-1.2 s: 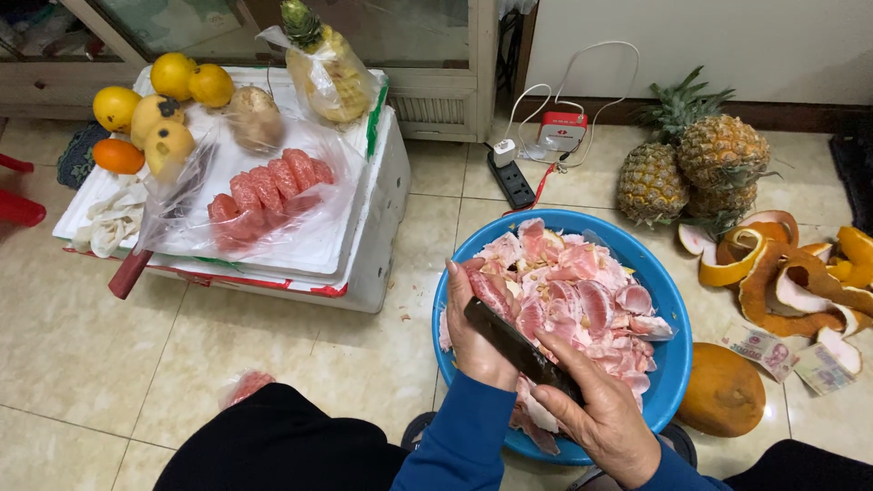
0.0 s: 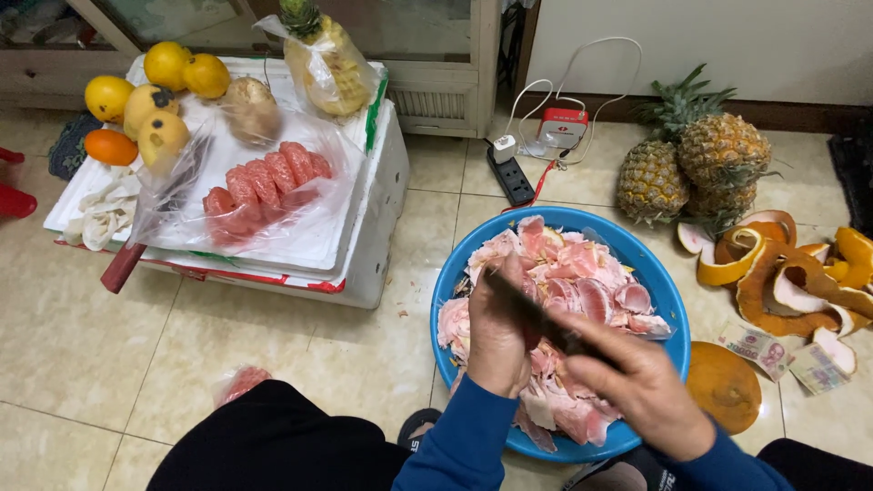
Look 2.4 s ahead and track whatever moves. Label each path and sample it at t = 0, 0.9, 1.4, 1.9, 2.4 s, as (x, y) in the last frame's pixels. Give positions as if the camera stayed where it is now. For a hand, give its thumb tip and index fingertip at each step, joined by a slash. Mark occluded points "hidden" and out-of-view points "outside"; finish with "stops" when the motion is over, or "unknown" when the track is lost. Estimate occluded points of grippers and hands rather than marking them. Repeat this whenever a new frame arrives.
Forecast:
dark-bladed knife: (543, 321) (547, 360) (540, 353) (571, 298) (564, 327)
pink pomelo segment: hidden (504, 285) (506, 284) (523, 302) (512, 297)
left hand: (508, 263)/(530, 270) (467, 264)/(500, 253) (466, 273)/(498, 258) (486, 266)/(516, 256) (475, 260)/(506, 255)
right hand: (573, 370)/(558, 318) (567, 415)/(567, 333) (558, 405)/(557, 338) (584, 358)/(578, 293) (572, 362)/(587, 313)

